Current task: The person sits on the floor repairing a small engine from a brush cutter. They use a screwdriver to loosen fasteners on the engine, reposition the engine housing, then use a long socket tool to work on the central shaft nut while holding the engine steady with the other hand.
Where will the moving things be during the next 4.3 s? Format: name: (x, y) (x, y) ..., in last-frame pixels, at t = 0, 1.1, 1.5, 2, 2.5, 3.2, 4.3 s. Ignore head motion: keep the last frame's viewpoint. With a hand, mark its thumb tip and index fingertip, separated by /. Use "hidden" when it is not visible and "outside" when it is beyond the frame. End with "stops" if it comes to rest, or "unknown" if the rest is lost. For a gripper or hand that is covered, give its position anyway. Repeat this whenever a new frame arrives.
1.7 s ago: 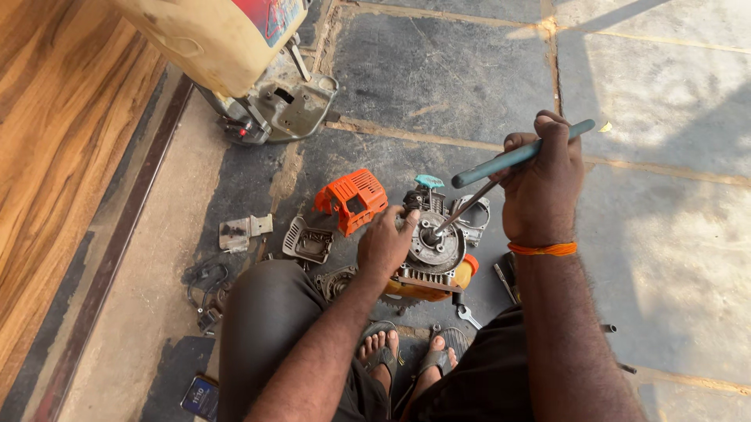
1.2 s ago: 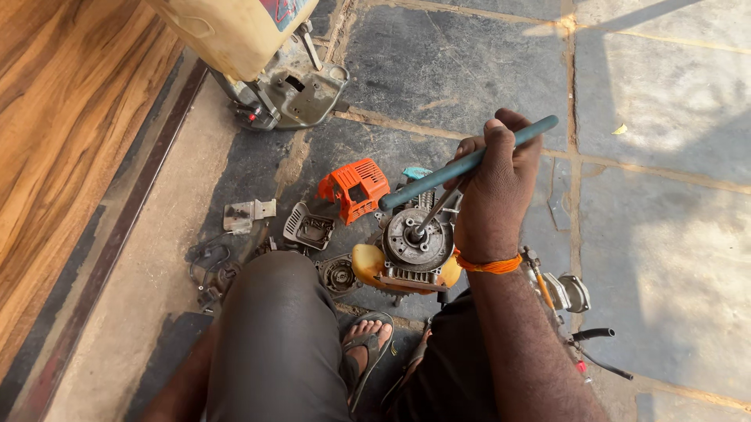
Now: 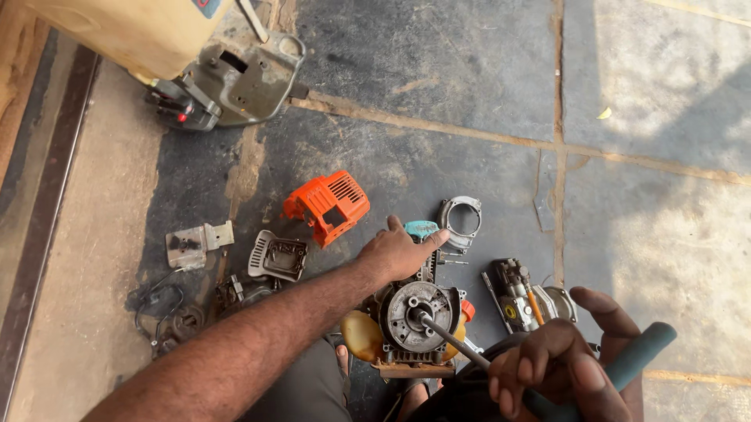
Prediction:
long T-handle socket wrench with teal grip: (546, 393) (513, 365) (507, 390) (544, 361) (547, 368) (533, 368) (517, 338)
small engine with flywheel and yellow fuel tank: (417, 316) (408, 308) (408, 324) (400, 353) (400, 353) (400, 353) (403, 278)
left hand: (439, 236)/(387, 215) (422, 274)/(403, 242) (423, 283)/(390, 245) outside/(568, 311) outside/(546, 339) outside/(535, 328) (375, 238)/(343, 219)
right hand: (588, 353)/(586, 287) (552, 320)/(572, 268) (537, 339)/(561, 277) (523, 320)/(546, 286) (534, 332)/(547, 283) (521, 326)/(524, 280) (507, 276)/(484, 242)

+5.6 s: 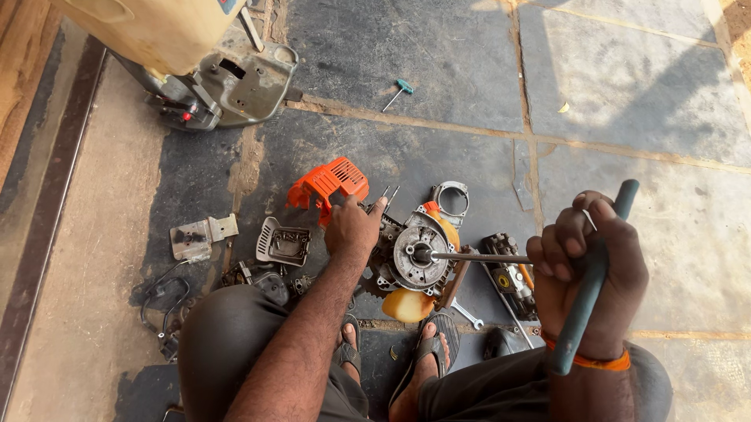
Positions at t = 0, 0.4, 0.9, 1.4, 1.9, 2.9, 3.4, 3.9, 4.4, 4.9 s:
long T-handle socket wrench with teal grip: (575, 265) (552, 253) (560, 246) (568, 209) (534, 169) (531, 169) (543, 159) (546, 156) (486, 124) (526, 149)
small engine with flywheel and yellow fuel tank: (415, 256) (417, 257) (417, 252) (422, 243) (420, 233) (420, 237) (419, 236) (416, 227) stops
left hand: (383, 203)/(354, 203) (383, 204)/(353, 204) (378, 210)/(350, 210) (377, 212)/(360, 207) (405, 245)/(365, 211) (392, 288)/(380, 232) (399, 297)/(375, 236) (411, 291)/(378, 239) stops
right hand: (613, 209)/(581, 200) (597, 208)/(589, 201) (531, 211)/(503, 169) (518, 152)/(582, 157) (466, 154)/(534, 139) (456, 134)/(508, 142) (534, 126)/(513, 123) (560, 136)/(670, 183) (509, 79)/(488, 87) (559, 118)/(551, 128)

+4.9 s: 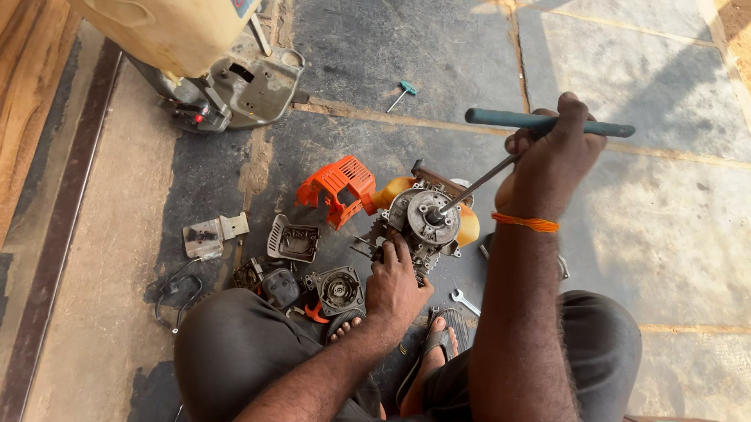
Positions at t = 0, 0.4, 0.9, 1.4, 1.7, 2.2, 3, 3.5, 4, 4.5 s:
long T-handle socket wrench with teal grip: (534, 135) (531, 148) (519, 154) (515, 157) (506, 160) (515, 152) (520, 155) (522, 168) (532, 167) (498, 156)
left hand: (425, 281)/(392, 236) (425, 287)/(387, 240) (421, 286)/(385, 239) (424, 285)/(382, 239) (381, 264)/(365, 281) (402, 257)/(374, 269) (402, 260)/(387, 279) (405, 265)/(392, 285) (408, 267)/(396, 287) (397, 252)/(378, 270)
right hand: (565, 104)/(557, 114) (571, 115)/(557, 124) (543, 120)/(558, 119) (543, 122)/(557, 123) (538, 123)/(560, 115) (543, 108)/(546, 122) (549, 115)/(551, 112) (546, 126)/(549, 105) (553, 129)/(546, 117) (547, 106)/(497, 116)

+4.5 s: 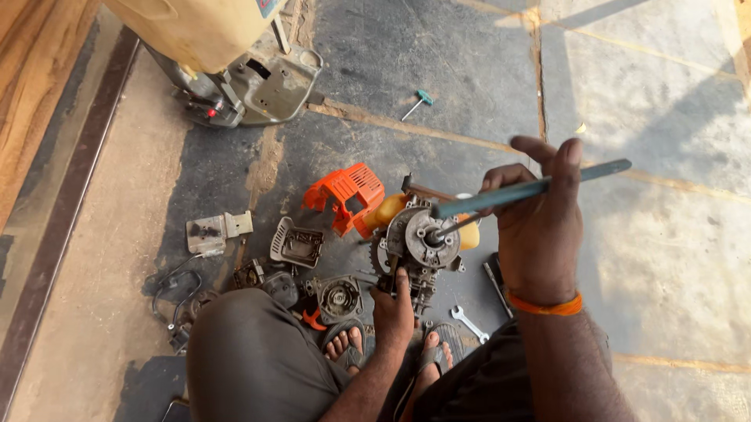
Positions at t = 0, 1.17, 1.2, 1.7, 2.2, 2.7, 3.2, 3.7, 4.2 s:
long T-handle socket wrench with teal grip: (522, 193) (631, 316) (626, 318) (629, 300) (591, 263) (730, 147) (580, 128) (514, 143) (510, 99)
small engine with flywheel and yellow fuel tank: (425, 240) (417, 239) (415, 239) (414, 238) (418, 257) (429, 270) (437, 263) (444, 231) (444, 231)
left hand: (402, 268)/(381, 283) (369, 229)/(343, 223) (368, 228)/(340, 223) (373, 210)/(353, 194) (402, 221)/(398, 202) (417, 234)/(418, 214) (413, 231)/(399, 216) (475, 65)/(480, 83) (546, 100)/(513, 90)
right hand: (580, 150)/(524, 151) (634, 293)/(608, 284) (628, 295)/(602, 287) (613, 278)/(595, 270) (574, 244)/(564, 245) outside/(733, 156) (613, 93)/(577, 122) (524, 111)/(506, 134) (470, 133)/(470, 108)

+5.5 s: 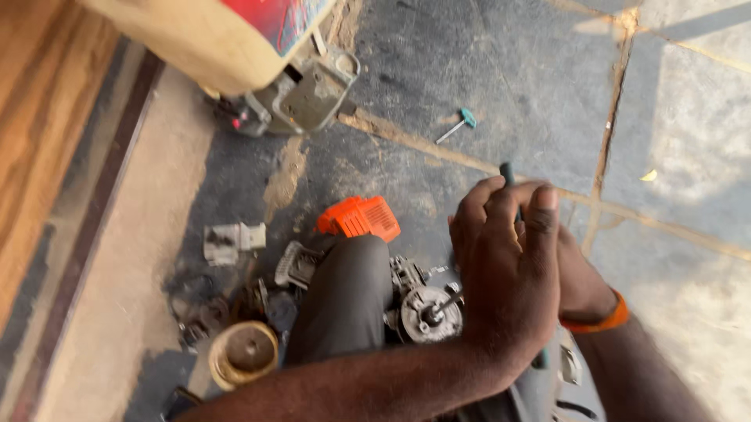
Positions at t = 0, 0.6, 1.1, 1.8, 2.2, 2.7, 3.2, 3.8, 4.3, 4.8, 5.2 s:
long T-handle socket wrench with teal grip: (516, 234) hidden outside outside (532, 382) (508, 321) (475, 337) outside outside outside (438, 336)
left hand: (547, 192)/(531, 179) (543, 267)/(549, 235) (557, 214)/(543, 222) (542, 264)/(504, 245) (563, 355)/(519, 272) (407, 279)/(399, 247) (416, 244)/(421, 217) (624, 259)/(537, 233) (563, 211)/(564, 196) (576, 306)/(510, 254) (631, 397)/(545, 257)
right hand: (510, 246)/(481, 227) (515, 291)/(553, 300) (498, 278)/(533, 288) (509, 278)/(522, 232) (480, 244)/(511, 227) (508, 212)/(488, 208) (467, 228)/(471, 245) (497, 257)/(487, 243) (515, 280)/(540, 281) (517, 222)/(518, 230) (525, 221)/(514, 189)

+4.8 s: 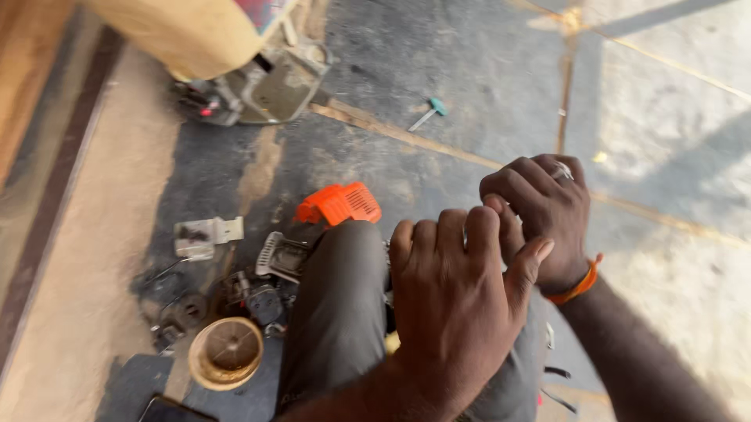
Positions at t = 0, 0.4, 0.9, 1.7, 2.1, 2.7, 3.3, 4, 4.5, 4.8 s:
long T-handle socket wrench with teal grip: (499, 223) (515, 179) (534, 202) (641, 340) (550, 407) (463, 368) stops
small engine with flywheel and yellow fuel tank: (435, 301) (435, 301) (435, 301) (439, 289) (440, 287) (435, 287) (417, 283) (430, 288) (442, 303) (447, 322)
small teal T-handle hex key: (431, 113) (431, 113) (431, 113) (431, 113) (431, 113) (431, 113) (425, 113) (467, 224) (543, 324) (524, 306)
left hand: (562, 237)/(501, 198) (617, 300)/(535, 193) (444, 252)/(407, 213) (449, 315)/(409, 254) (447, 312)/(410, 253) (450, 320)/(411, 261) (441, 307)/(425, 279) (457, 330)/(420, 264) (450, 329)/(433, 263) (445, 322)/(442, 260)
right hand: (502, 174)/(501, 187) (507, 177)/(493, 153) (523, 162)/(484, 158) (665, 309)/(647, 305) (540, 364)/(526, 375) (503, 244)/(507, 233) (423, 141)/(412, 120) (470, 224)/(469, 225) (531, 320)/(515, 318) (514, 306)/(510, 297)

